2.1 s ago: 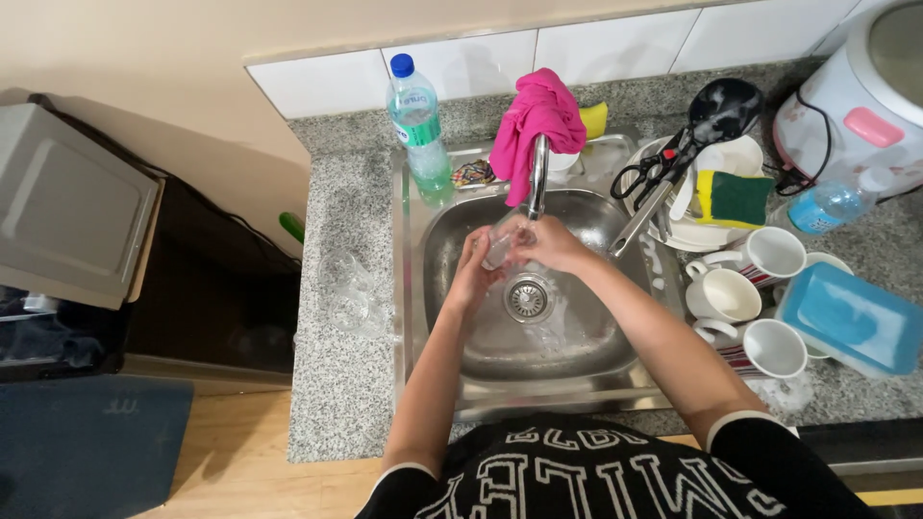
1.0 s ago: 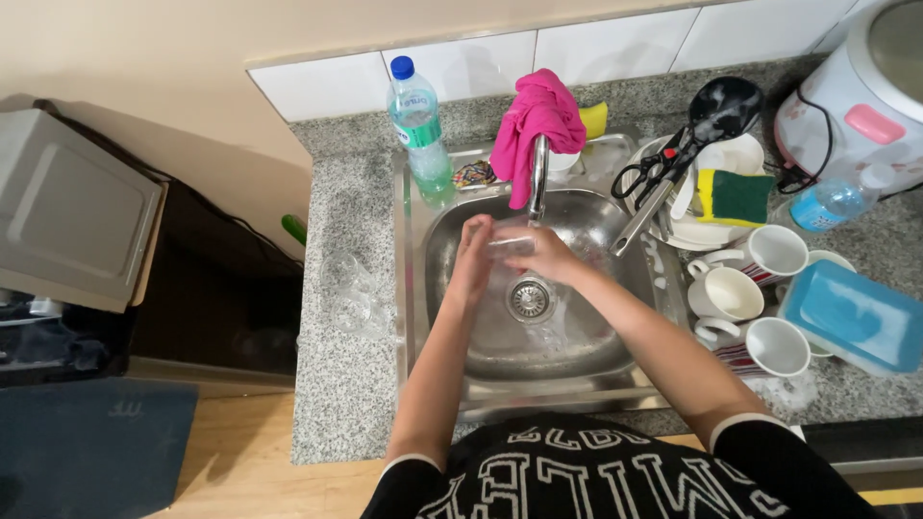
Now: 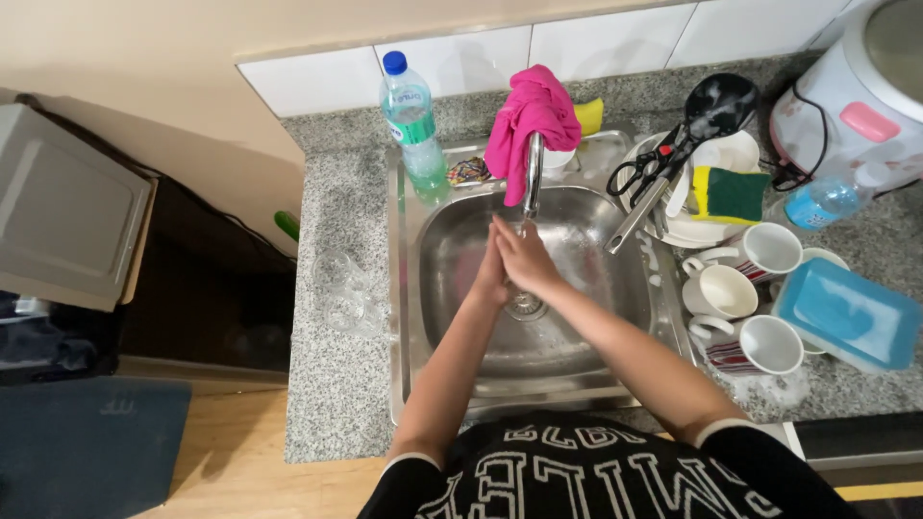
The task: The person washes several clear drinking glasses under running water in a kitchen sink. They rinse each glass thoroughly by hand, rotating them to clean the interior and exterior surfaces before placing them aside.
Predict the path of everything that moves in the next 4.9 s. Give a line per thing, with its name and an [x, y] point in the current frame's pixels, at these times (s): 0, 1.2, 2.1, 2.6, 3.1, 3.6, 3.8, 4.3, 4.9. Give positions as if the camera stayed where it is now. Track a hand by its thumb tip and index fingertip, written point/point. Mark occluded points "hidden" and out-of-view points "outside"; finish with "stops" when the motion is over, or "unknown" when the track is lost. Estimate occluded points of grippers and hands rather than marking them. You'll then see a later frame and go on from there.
clear drinking glass: [515, 265] [510, 237] [518, 250] [516, 248] [513, 268] [526, 274] [529, 251] [512, 238] [523, 247]
left hand: [493, 226]/[527, 246] [488, 239]/[501, 246] [495, 239]/[511, 244] [496, 232]/[507, 233] [502, 229]/[528, 238] [529, 225]/[518, 214] [548, 243]/[523, 209] [519, 240]/[500, 214] [499, 243]/[523, 257]
right hand: [496, 240]/[490, 220] [486, 253]/[494, 203] [515, 214]/[502, 205] [510, 218]/[503, 222] [503, 252]/[496, 233] [548, 202]/[529, 222] [545, 218]/[522, 242] [535, 221]/[531, 226] [488, 242]/[519, 221]

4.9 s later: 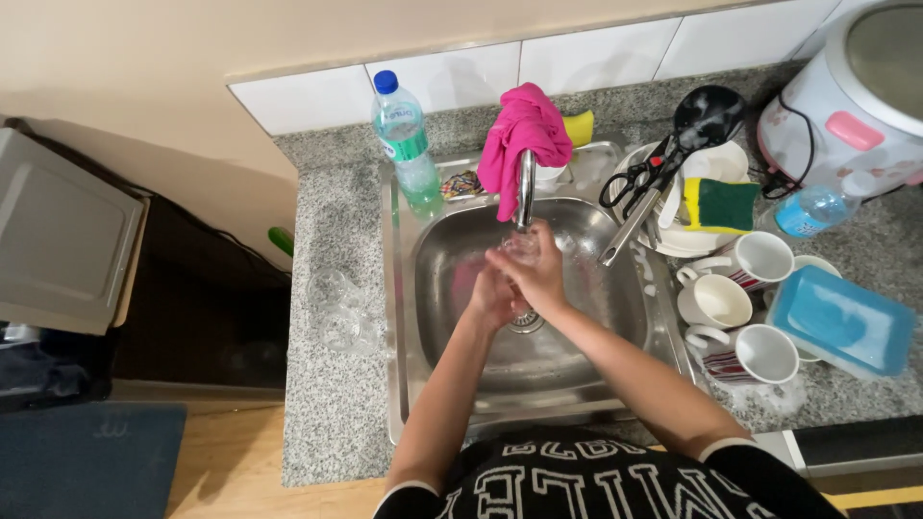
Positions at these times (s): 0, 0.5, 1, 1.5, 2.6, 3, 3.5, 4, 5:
left hand: [496, 252]/[520, 266] [509, 235]/[527, 270] [515, 212]/[533, 255] [514, 237]/[523, 255] [490, 256]/[506, 262] [488, 257]/[508, 263] [545, 248]/[507, 205] [520, 238]/[507, 219] [498, 226]/[514, 266]
right hand: [483, 254]/[515, 232] [524, 224]/[520, 221] [532, 225]/[526, 220] [544, 226]/[515, 249] [488, 277]/[502, 217] [494, 258]/[510, 223] [544, 241]/[518, 264] [550, 226]/[540, 243] [493, 251]/[522, 229]

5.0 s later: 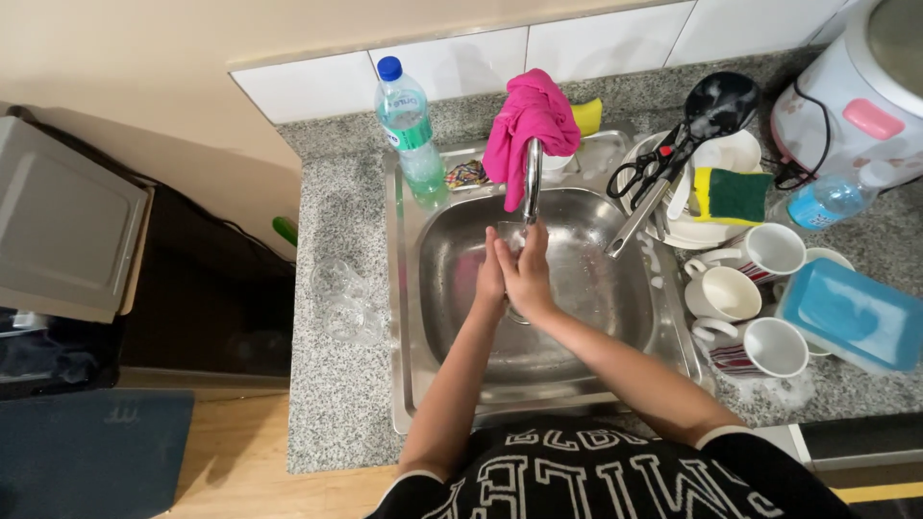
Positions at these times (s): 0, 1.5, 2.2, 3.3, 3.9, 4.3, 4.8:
clear drinking glass: [515, 254] [507, 252] [520, 255] [504, 236] [493, 239] [496, 249] [514, 256]
left hand: [500, 219]/[517, 259] [516, 250]/[472, 220] [501, 254]/[521, 259] [502, 228]/[498, 222] [527, 250]/[491, 215] [461, 241]/[480, 244] [484, 257]/[510, 263]
right hand: [495, 244]/[525, 221] [519, 224]/[530, 223] [507, 209]/[505, 224] [532, 232]/[509, 239] [523, 220]/[520, 227] [483, 247]/[501, 221] [492, 253]/[519, 225]

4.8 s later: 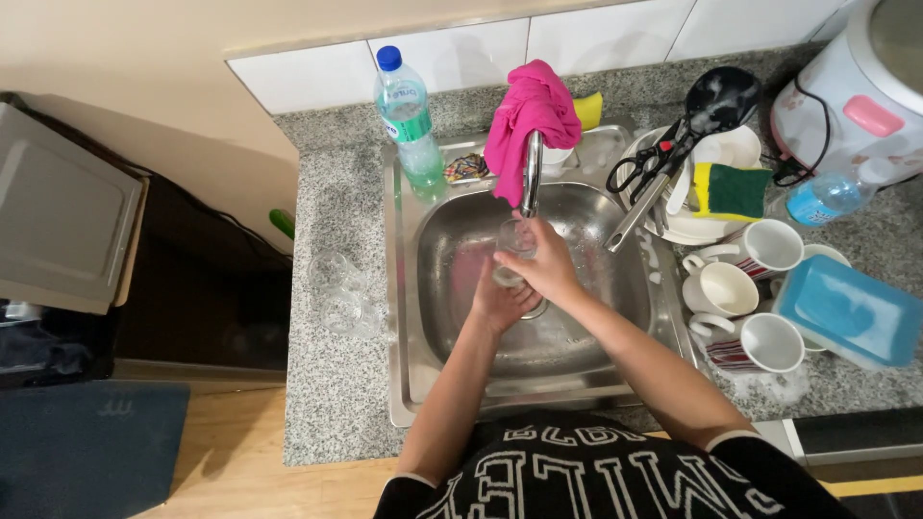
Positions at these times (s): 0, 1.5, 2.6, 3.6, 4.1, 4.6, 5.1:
clear drinking glass: [513, 254] [514, 251] [528, 263] [522, 277] [512, 246] [515, 243] [509, 253]
left hand: [482, 254]/[508, 261] [530, 276]/[520, 236] [557, 283]/[513, 221] [521, 234]/[536, 247] [543, 259]/[496, 208] [491, 240]/[507, 244] [497, 258]/[508, 257]
right hand: [492, 251]/[520, 223] [493, 232]/[511, 255] [508, 199]/[530, 235] [509, 215]/[512, 220] [538, 234]/[526, 242] [483, 248]/[495, 219] [505, 215]/[491, 215]

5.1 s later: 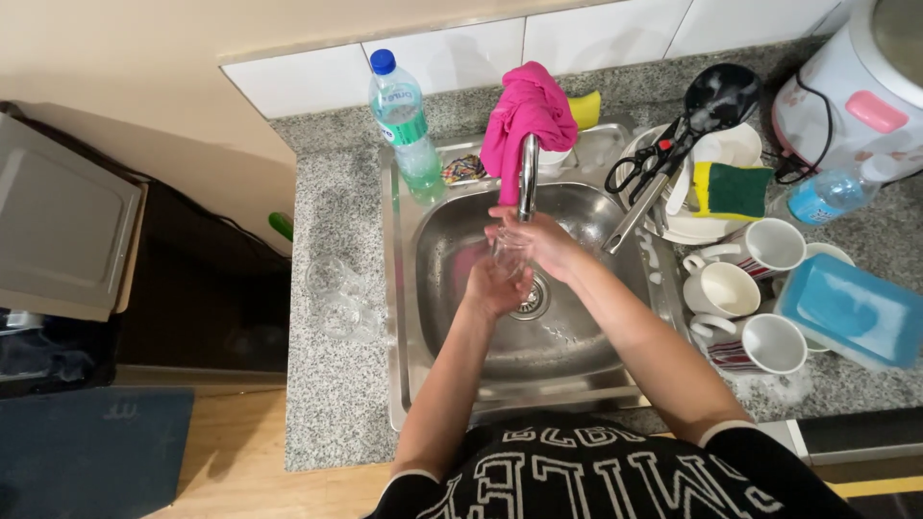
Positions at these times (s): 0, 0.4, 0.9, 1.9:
left hand: [498, 256]/[508, 255] [483, 222]/[509, 237] [497, 226]/[499, 229] [493, 237]/[499, 242]
right hand: [504, 213]/[490, 213] [499, 238]/[487, 235] [506, 233]/[491, 225] [501, 217]/[511, 222]

